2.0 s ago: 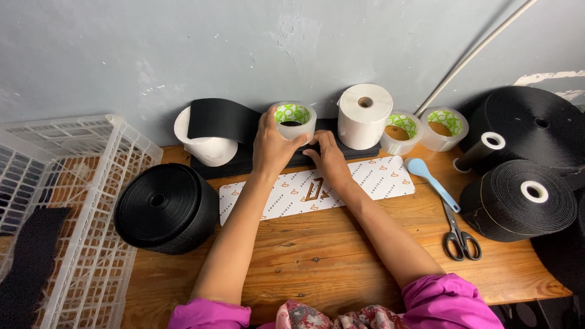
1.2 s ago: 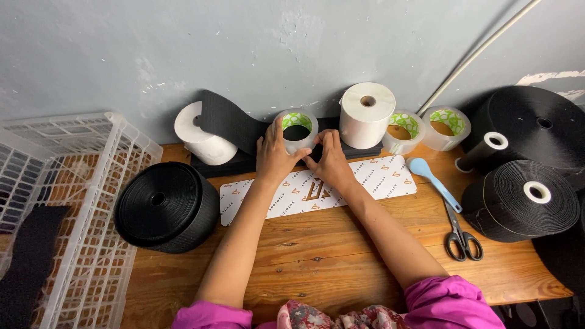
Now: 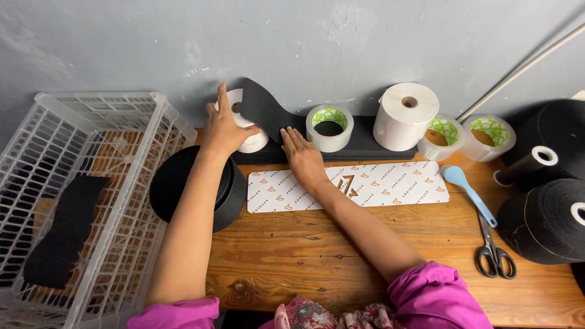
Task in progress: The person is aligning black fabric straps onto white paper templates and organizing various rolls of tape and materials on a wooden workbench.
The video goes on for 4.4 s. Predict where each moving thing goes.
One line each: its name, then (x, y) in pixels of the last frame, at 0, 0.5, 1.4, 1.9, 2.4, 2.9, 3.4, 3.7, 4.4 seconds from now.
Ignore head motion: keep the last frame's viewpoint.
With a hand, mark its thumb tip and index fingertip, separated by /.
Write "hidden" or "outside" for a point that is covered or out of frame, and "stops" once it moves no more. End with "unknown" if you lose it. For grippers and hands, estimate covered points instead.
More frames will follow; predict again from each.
white label roll: (243, 123) (245, 119) (224, 83) (254, 114) (251, 117) stops
left hand: (259, 130)/(221, 86) (260, 123)/(216, 77) (239, 97)/(164, 37) (269, 121)/(228, 71) (267, 127)/(231, 94) (301, 176)/(298, 149) (318, 197)/(312, 171) (317, 196)/(312, 171) (245, 224)/(227, 212)
right hand: (282, 145)/(281, 129) (279, 146)/(279, 128) (274, 153)/(274, 132) (275, 151)/(284, 128) (277, 153)/(282, 137) (323, 153)/(326, 150) (327, 147)/(328, 147) (329, 166)/(330, 163) (376, 193)/(379, 188)

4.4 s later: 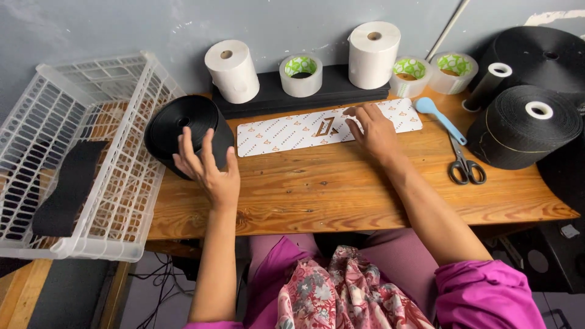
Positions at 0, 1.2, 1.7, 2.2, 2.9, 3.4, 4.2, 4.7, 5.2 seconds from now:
black fabric strap roll: (188, 135) (221, 140) (224, 143) (219, 140) (208, 137) (208, 137) (208, 142) (199, 148) (189, 153)
white printed template with black back: (327, 127) (350, 123) stops
left hand: (230, 148)/(212, 131) (199, 159)/(200, 163) (211, 161)/(203, 159) (213, 155)/(202, 158) (219, 158)/(201, 157) (211, 159)/(203, 150) (225, 154)/(213, 144) (224, 147)/(214, 139) (265, 150)/(255, 136)
right hand: (348, 119)/(350, 113) (289, 137)/(287, 120) (245, 142)/(244, 117) (267, 156)/(273, 131) (287, 126)/(298, 126) (315, 147)/(327, 147) (355, 155)/(367, 160) (380, 155)/(389, 150) (392, 152)/(403, 144)

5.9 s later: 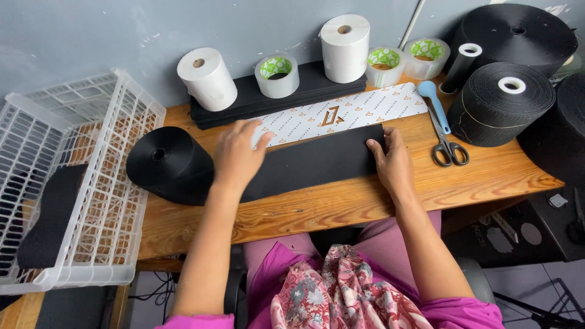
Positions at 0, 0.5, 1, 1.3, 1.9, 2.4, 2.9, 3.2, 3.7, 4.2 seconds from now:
white printed template with black back: (335, 116) (335, 116) (332, 116) (327, 123) (326, 131) (310, 132) (308, 132) (307, 137) (306, 133) (305, 130)
left hand: (271, 136)/(261, 123) (326, 145)/(325, 137) (327, 146)/(328, 136) (328, 148)/(329, 138) (326, 147)/(324, 139) (327, 136)/(328, 125) (329, 136)/(319, 128) (333, 135)/(317, 132) (311, 129)/(308, 127) (312, 133)/(304, 127)
right hand: (370, 142)/(380, 135) (376, 122)/(379, 118) (361, 110)/(356, 97) (355, 118)/(352, 97) (354, 115)/(355, 112) (363, 99)/(370, 83) (383, 119)/(396, 82) (373, 125)/(391, 81) (377, 111)/(383, 103) (375, 110)/(382, 98)

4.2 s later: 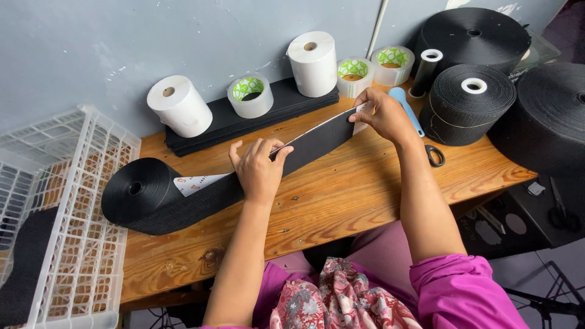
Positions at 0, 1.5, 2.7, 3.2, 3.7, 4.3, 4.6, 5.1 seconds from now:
black fabric strap roll: (143, 195) (150, 192) (148, 195) (149, 194) (150, 194) stops
white printed template with black back: (284, 147) (288, 143) (285, 144) (285, 141) (286, 134) (382, 71) (392, 112) (356, 136)
left hand: (290, 149)/(281, 145) (284, 153)/(275, 151) (284, 151)/(281, 143) (287, 151)/(279, 140) (286, 149)/(273, 136) (286, 148)/(271, 134) (278, 147)/(281, 140) (280, 148)/(282, 138)
right hand: (351, 120)/(356, 107) (372, 104)/(372, 98) (305, 131)/(305, 128) (308, 133)/(314, 133) (310, 123)/(313, 122) (403, 30)/(400, 46) (400, 70)/(400, 72) (357, 106)/(361, 110)

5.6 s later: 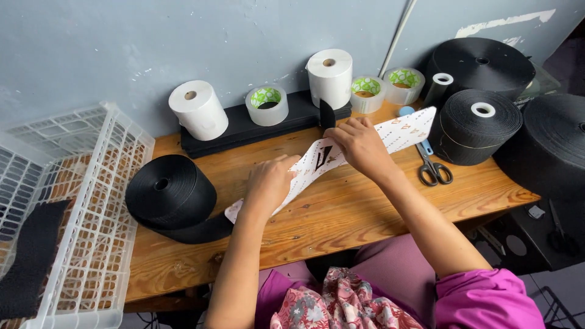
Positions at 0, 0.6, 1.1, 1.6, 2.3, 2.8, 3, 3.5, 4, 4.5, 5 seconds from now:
white printed template with black back: (325, 156) (327, 169) (310, 162) (310, 166) (307, 176) (299, 177) (298, 177) (336, 197) (329, 218) (318, 201) (300, 184)
left hand: (293, 175)/(302, 158) (281, 175)/(285, 163) (258, 178)/(261, 163) (251, 178)/(250, 172) (251, 186)/(252, 181) (239, 192)/(240, 188) (241, 192)/(240, 189) (281, 229)/(275, 234) (309, 243)/(297, 196) (297, 211)/(300, 201) (280, 196)/(279, 181)
right hand: (330, 136)/(330, 137) (339, 163)/(345, 148) (376, 153)/(374, 136) (380, 152)/(376, 145) (385, 155)/(374, 140) (389, 128)/(373, 124) (385, 138)/(374, 123) (384, 130)/(379, 125) (380, 128)/(378, 127) (385, 123)/(386, 122) (382, 133)/(381, 119)

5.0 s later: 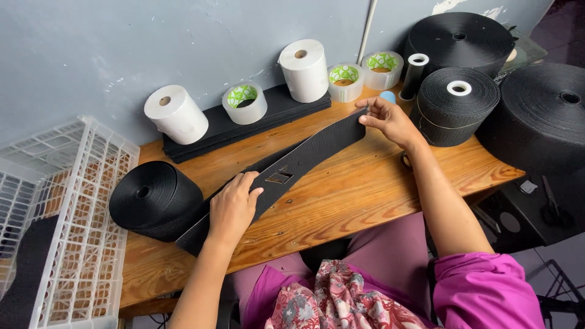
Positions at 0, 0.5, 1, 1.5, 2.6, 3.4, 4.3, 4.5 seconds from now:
white printed template with black back: (281, 176) (283, 167) (282, 163) stops
left hand: (259, 191)/(257, 176) (258, 176)/(248, 155) (260, 172)/(253, 158) (258, 173)/(251, 160) (257, 170)/(251, 165) stops
right hand: (359, 118)/(358, 104) (364, 111)/(363, 109) (365, 113)/(365, 112) (364, 113)/(365, 110) (369, 117)/(375, 121) (367, 116)/(370, 121) (370, 115)/(377, 122) (369, 118)/(376, 122)

